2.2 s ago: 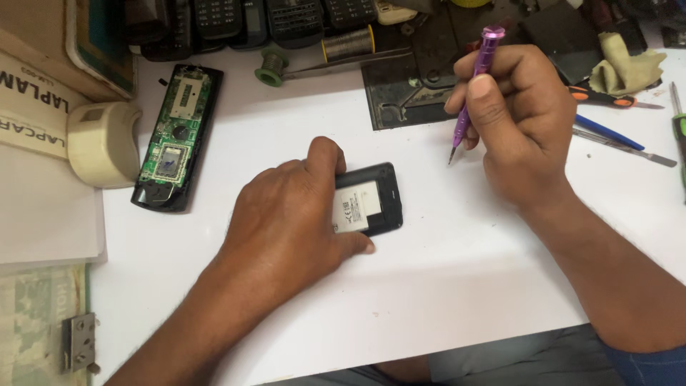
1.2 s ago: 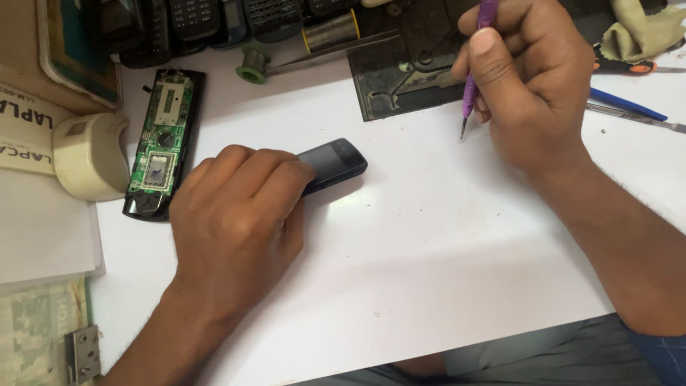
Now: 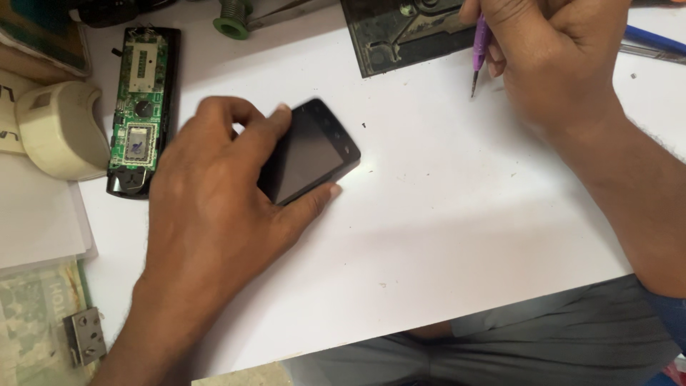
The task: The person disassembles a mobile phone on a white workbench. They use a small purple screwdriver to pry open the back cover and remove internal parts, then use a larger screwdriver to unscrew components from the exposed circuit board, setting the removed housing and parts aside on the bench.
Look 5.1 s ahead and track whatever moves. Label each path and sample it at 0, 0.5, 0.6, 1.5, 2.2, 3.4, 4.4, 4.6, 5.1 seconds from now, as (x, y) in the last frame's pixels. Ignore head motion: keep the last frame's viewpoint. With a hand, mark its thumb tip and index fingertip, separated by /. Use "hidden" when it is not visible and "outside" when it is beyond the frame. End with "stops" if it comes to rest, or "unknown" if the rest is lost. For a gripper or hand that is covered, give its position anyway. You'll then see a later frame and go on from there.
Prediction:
black smartphone: (292, 159) (275, 122) (273, 145) (286, 164) (292, 141) (299, 162) (283, 170) (287, 168) (277, 163)
small purple screwdriver: (483, 27) (472, 37) (461, 45) (458, 69) (467, 91) (412, 104) (383, 131) (390, 127) (385, 113)
left hand: (328, 190)/(277, 111) (284, 143)/(289, 126) (255, 132)/(305, 140) (310, 203)/(295, 134) (298, 174)/(289, 120) (244, 127)/(322, 148) (237, 134)/(313, 157) (240, 132)/(315, 156) (228, 134)/(306, 152)
right hand: outside/(475, 28) outside/(462, 38) outside/(457, 44) (455, 24)/(447, 65) (454, 21)/(446, 67) (378, 132)/(387, 117) (375, 139)/(373, 131) (384, 139)/(380, 134) (368, 121)/(373, 117)

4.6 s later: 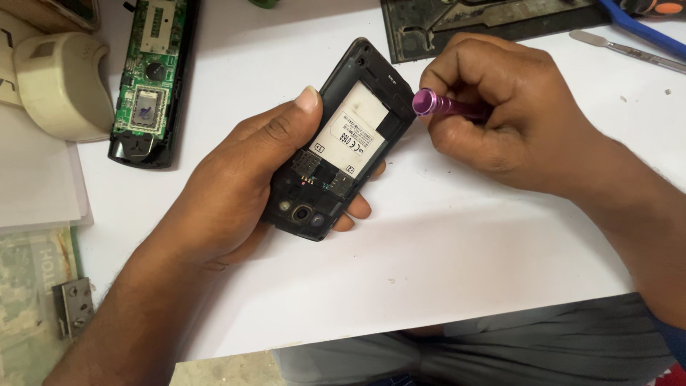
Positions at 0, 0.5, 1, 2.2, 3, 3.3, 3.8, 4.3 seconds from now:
black smartphone: (339, 140) (334, 132) (335, 128) (313, 116) (273, 153) (275, 155) (280, 157) (284, 159)
small purple screwdriver: (448, 106) (451, 88) (454, 80) (536, 68) (437, 78) (424, 91) stops
left hand: (297, 91)/(365, 131) (291, 89)/(361, 124) (298, 94)/(362, 128) (251, 75)/(345, 85) (218, 36)/(325, 90) (224, 42)/(331, 92) (236, 49)/(334, 96) (248, 55)/(337, 96)
right hand: (438, 120)/(437, 113) (429, 97)/(436, 92) (433, 92)/(433, 84) (586, 21)/(513, 52) (448, 84)/(429, 60) (424, 101)/(416, 83) (422, 105)/(416, 89) (416, 106)/(414, 88)

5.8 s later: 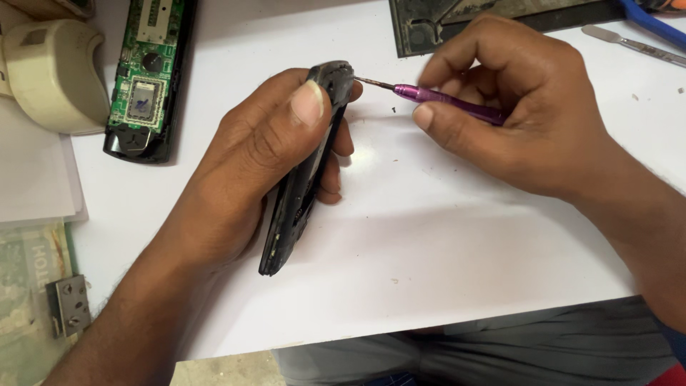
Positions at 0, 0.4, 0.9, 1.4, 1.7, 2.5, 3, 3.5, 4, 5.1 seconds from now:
black smartphone: (308, 172) (311, 171) (308, 169) (341, 193) (347, 204) (337, 202) (301, 188) (249, 148) (227, 151) (221, 153)
small purple screwdriver: (439, 100) (441, 101) (477, 87) (447, 120) (445, 121) (428, 115) (428, 102) (393, 109) (397, 91) (389, 99)
left hand: (307, 80)/(359, 108) (318, 84)/(357, 121) (273, 56)/(369, 115) (322, 90)/(398, 146) (338, 120)/(392, 165) (324, 95)/(393, 156) (276, 81)/(345, 146) (157, 44)/(285, 98) (112, 49)/(259, 95) (102, 46)/(259, 97)
right hand: (427, 111)/(430, 91) (424, 114)/(434, 98) (437, 107)/(442, 92) (419, 126)/(418, 115) (421, 127)/(422, 122) (415, 132)/(426, 125) (413, 124)/(422, 125) (390, 120)/(401, 109) (392, 109)/(387, 90) (362, 122)/(379, 107)

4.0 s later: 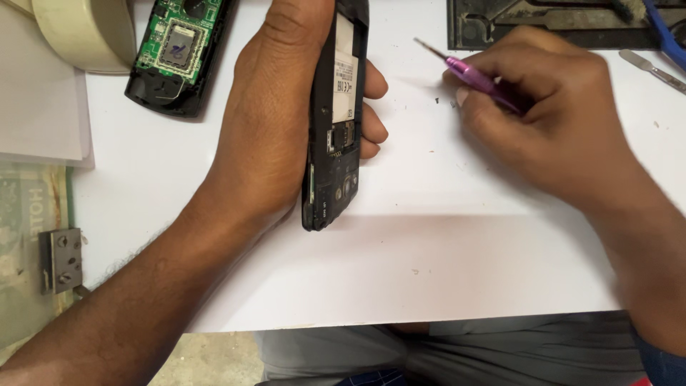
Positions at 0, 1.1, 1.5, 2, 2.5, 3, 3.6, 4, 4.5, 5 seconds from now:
black smartphone: (337, 107) (334, 108) (345, 107) (345, 105) (355, 120) (375, 128) (397, 128) (429, 134) (419, 136) (400, 127)
small purple screwdriver: (477, 80) (470, 88) (453, 98) (446, 105) (541, 2) (572, 3) outside (562, 17) (561, 25) (556, 31)
left hand: outside/(363, 57) outside/(365, 59) outside/(373, 66) outside/(376, 59) outside/(393, 52) (391, 83)/(415, 100) (412, 102)/(429, 81) (435, 123)/(448, 91) (424, 112)/(430, 75) (393, 85)/(402, 62)
right hand: (468, 98)/(465, 79) (436, 107)/(456, 94) (446, 104)/(458, 92) (441, 108)/(441, 94) (523, 9)/(521, 16) outside/(524, 12) (571, 4)/(567, 26) (542, 24)/(544, 31) (541, 37)/(546, 43) (535, 47)/(539, 42)

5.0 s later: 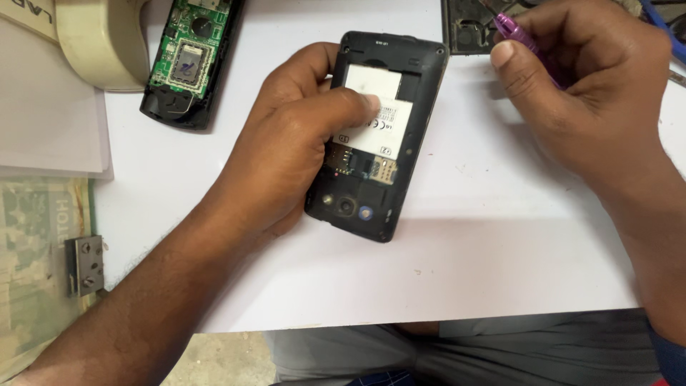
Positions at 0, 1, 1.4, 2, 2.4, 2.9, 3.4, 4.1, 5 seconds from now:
black smartphone: (377, 137) (388, 122) (379, 123) (394, 135) (390, 133) stops
small purple screwdriver: (524, 42) (506, 69) (527, 20) (545, 23) (559, 77) (570, 70) (568, 72) (551, 80) (549, 74)
left hand: (367, 99)/(378, 77) (359, 84)/(375, 71) (365, 99)/(367, 66) (376, 118)/(348, 59) (406, 149)/(383, 68) (428, 196)/(422, 120) (427, 200)/(420, 122) (430, 199)/(421, 122) (434, 192)/(431, 107)
right hand: (505, 57)/(510, 52) (478, 79)/(490, 54) (528, 46)/(511, 43) (606, 31)/(566, 60) (587, 47)/(564, 81) (555, 86)/(551, 83) (531, 97)/(535, 91) (494, 121)/(503, 99) (533, 94)/(519, 80)

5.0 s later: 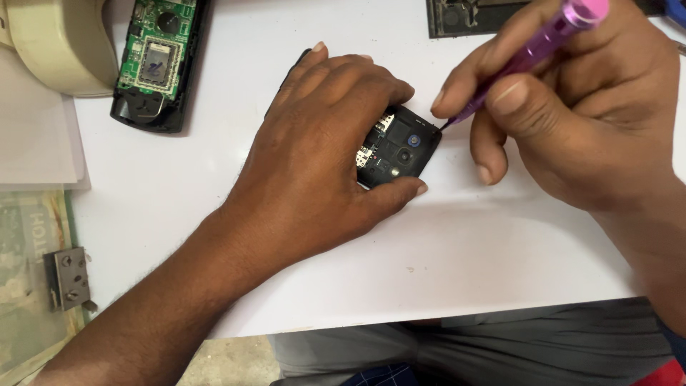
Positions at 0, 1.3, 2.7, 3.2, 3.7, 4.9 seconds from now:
right hand: (508, 83)/(494, 67) (489, 86)/(500, 57) (505, 77)/(495, 68) (507, 81)/(503, 58) (534, 65)/(489, 49) (529, 70)/(490, 53)

